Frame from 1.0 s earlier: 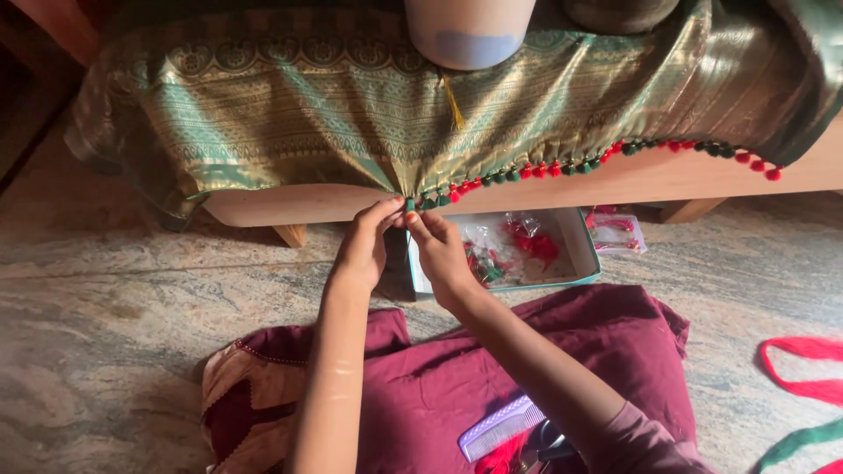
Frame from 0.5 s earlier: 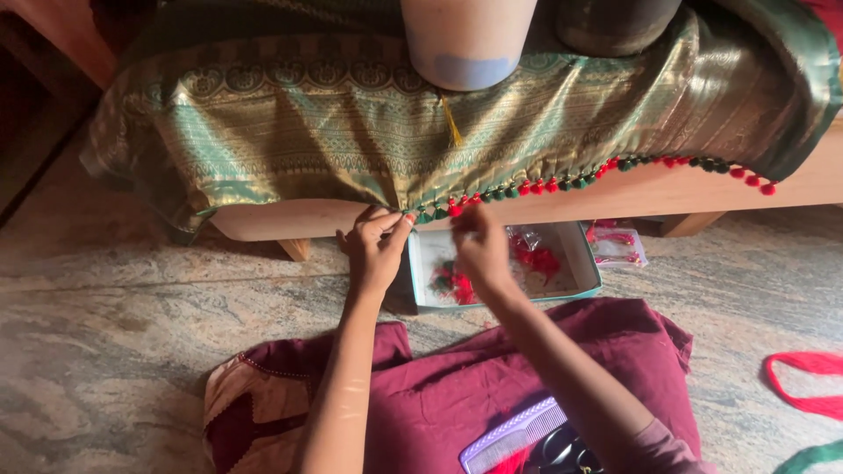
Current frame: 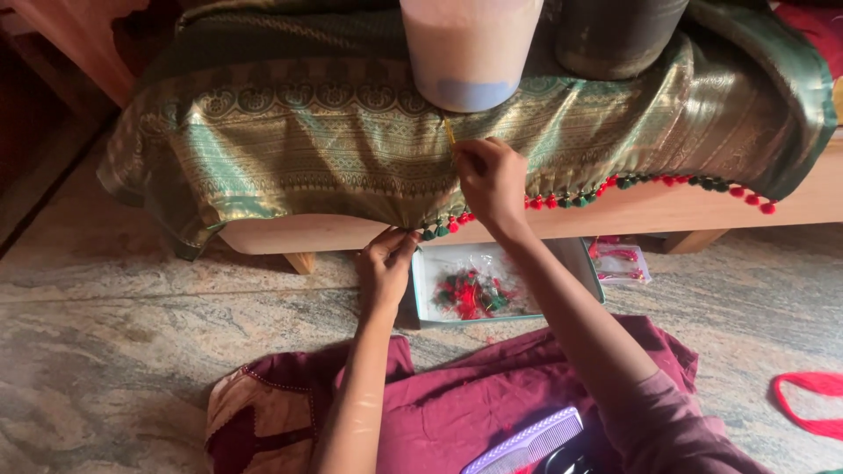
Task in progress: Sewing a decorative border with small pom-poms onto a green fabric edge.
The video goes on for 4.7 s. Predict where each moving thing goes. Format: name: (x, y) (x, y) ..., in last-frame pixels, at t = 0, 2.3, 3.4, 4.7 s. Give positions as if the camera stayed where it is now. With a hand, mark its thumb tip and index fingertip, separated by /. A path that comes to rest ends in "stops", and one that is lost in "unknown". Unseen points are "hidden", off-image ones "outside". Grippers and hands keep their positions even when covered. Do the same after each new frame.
right hand: (463, 154)/(458, 146) outside (623, 335)/(603, 350) (370, 216)/(385, 222)

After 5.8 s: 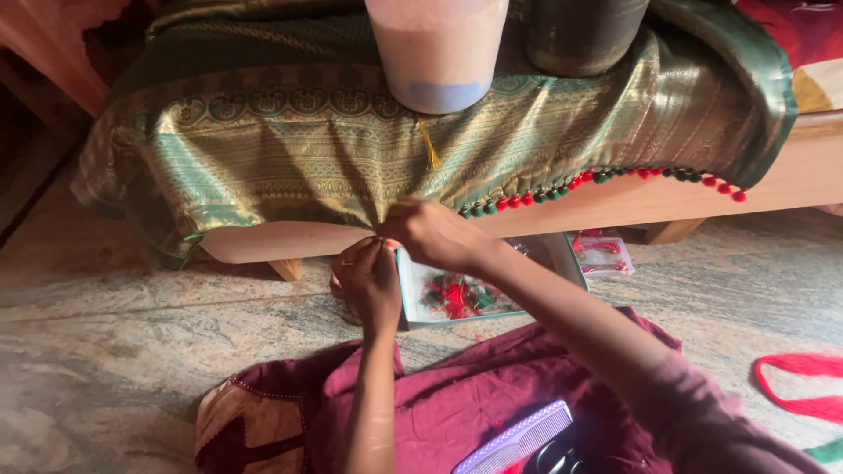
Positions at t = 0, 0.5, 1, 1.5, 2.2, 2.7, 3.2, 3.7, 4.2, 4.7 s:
left hand: (388, 247)/(391, 245) (388, 245)/(393, 246) (383, 246)/(386, 246) (387, 247)/(389, 246) (391, 246)/(387, 247) (387, 242)/(383, 244) (389, 242)/(392, 248) (382, 230)/(382, 222) (388, 229)/(388, 227) (386, 232)/(384, 228)
right hand: (395, 233)/(381, 226) (399, 235)/(391, 231) (409, 236)/(406, 235) (372, 232)/(374, 231) (407, 246)/(403, 239) (409, 249)/(401, 240) (401, 237)/(396, 239) (401, 223)/(397, 222) (400, 227)/(401, 225) (394, 241)/(398, 229)

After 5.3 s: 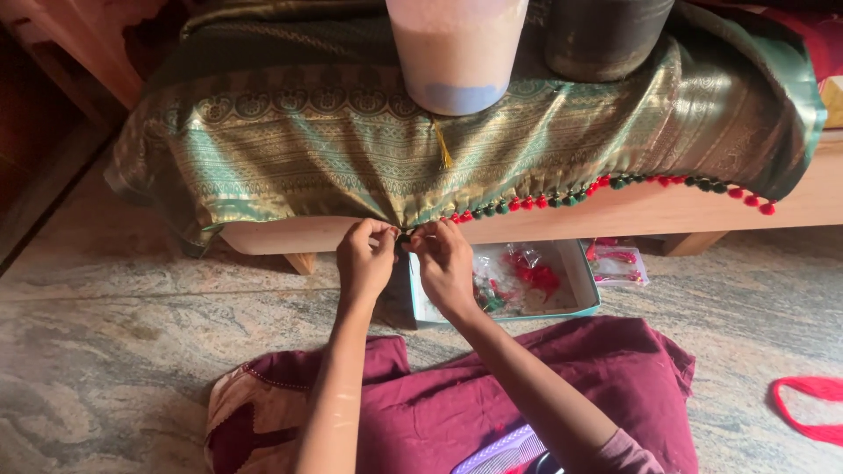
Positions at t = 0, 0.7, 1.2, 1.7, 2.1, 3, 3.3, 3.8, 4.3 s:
black-handled scissors: (553, 471) (553, 471) (553, 471) (553, 471) (553, 471) (553, 471) (553, 471) (528, 398) (506, 336)
left hand: (391, 227)/(391, 229) (407, 234)/(403, 227) (403, 234)/(397, 232) (391, 228)/(385, 229) (396, 218)/(403, 225) (407, 246)/(390, 231) (405, 234)/(391, 242) (390, 244)/(392, 242) (383, 251)/(383, 251)
right hand: (416, 237)/(416, 237) (417, 233)/(415, 227) (416, 230)/(411, 223) (412, 235)/(413, 234) (423, 220)/(424, 218) (467, 360)/(458, 352) outside/(550, 473) outside (543, 377)/(532, 380)

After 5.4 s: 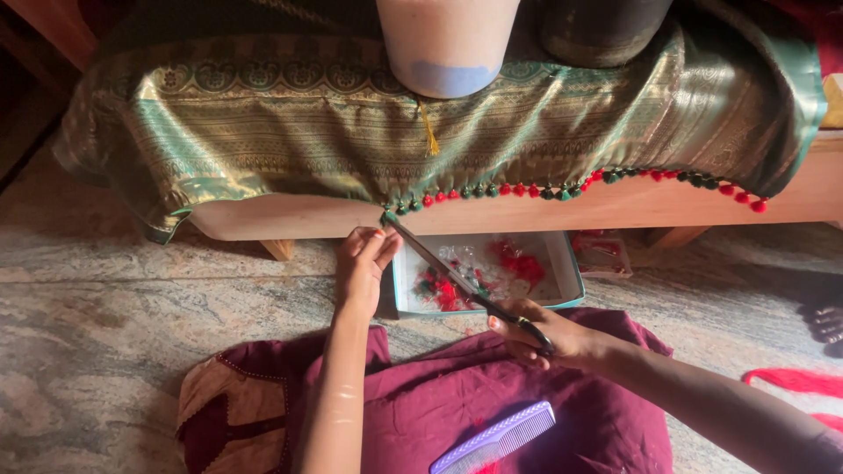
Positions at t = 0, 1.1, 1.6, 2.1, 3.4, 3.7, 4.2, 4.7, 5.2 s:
black-handled scissors: (479, 295) (515, 237) (502, 225) (493, 222) stops
left hand: (382, 234)/(384, 235) (395, 242)/(396, 236) (397, 246)/(402, 244) (391, 252)/(396, 250) stops
right hand: (496, 321)/(506, 333) (567, 263)/(564, 241) (559, 236)/(545, 223) (544, 223)/(531, 213) (550, 226)/(532, 216) (552, 224)/(533, 215) (554, 229)/(545, 224) (551, 230)/(546, 224) (547, 230)/(538, 222)

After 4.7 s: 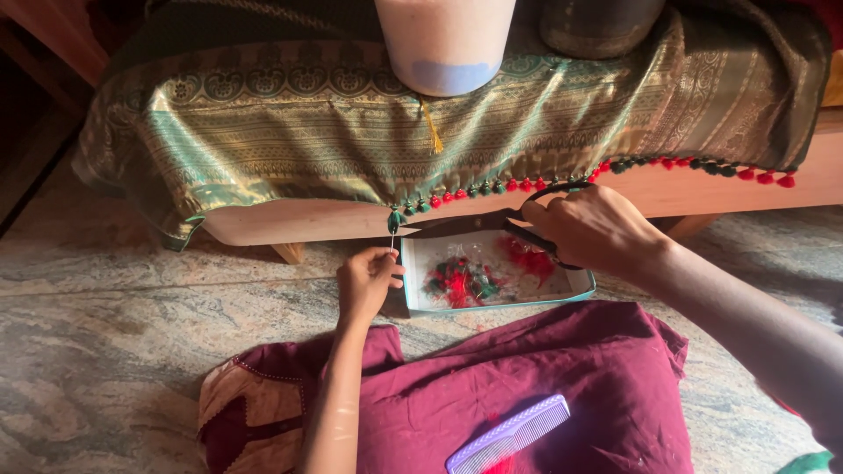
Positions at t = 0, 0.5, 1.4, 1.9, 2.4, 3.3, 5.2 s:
purple comb: (508, 433) (508, 433) (508, 433) (508, 433) (508, 433) (469, 228) (559, 407)
black-handled scissors: (502, 220) (498, 220) (491, 215) (543, 290) hidden hidden hidden
green thread tassel: (395, 220) (395, 220) (395, 220) (395, 220) (395, 220) (400, 228) (404, 236)
left hand: (392, 256)/(396, 254) (394, 256)/(398, 255) (396, 256)/(400, 254) (409, 289)/(418, 287) (503, 401)/(503, 401) (396, 220)/(403, 221) (400, 228)/(413, 228)
right hand: (556, 225)/(550, 219) (553, 225)/(543, 218) (540, 219)/(522, 203) (575, 307)/(559, 301) outside/(563, 460) (466, 237)/(445, 232) outside

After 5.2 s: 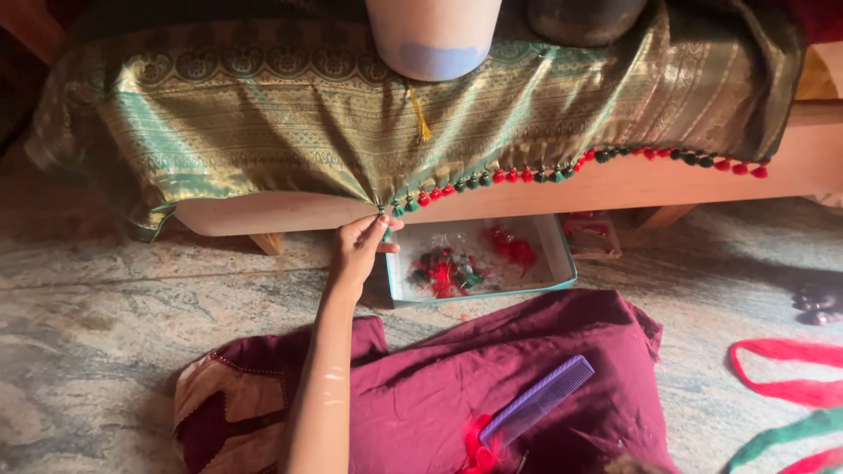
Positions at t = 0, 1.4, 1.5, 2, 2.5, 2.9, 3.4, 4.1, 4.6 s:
black-handled scissors: hidden (476, 221) (476, 220) (480, 222) (477, 221) (479, 241) (554, 413) outside outside
green thread tassel: (386, 226) (381, 215) (382, 215) (385, 214) (391, 206) (386, 177) (386, 177) (375, 199) (380, 194)
left hand: (382, 219)/(396, 219) (383, 223)/(395, 220) (383, 222)/(394, 219) (386, 221)/(395, 219) (392, 211)/(401, 212) (394, 222)/(404, 225) (413, 224)/(412, 229) (355, 193)/(362, 190) (372, 194)/(375, 190)
right hand: outside/(615, 470) (505, 258)/(523, 233) (506, 260)/(525, 234) (522, 250)/(527, 234) (519, 257)/(524, 238) (498, 282)/(493, 233) (580, 457)/(579, 438) outside outside

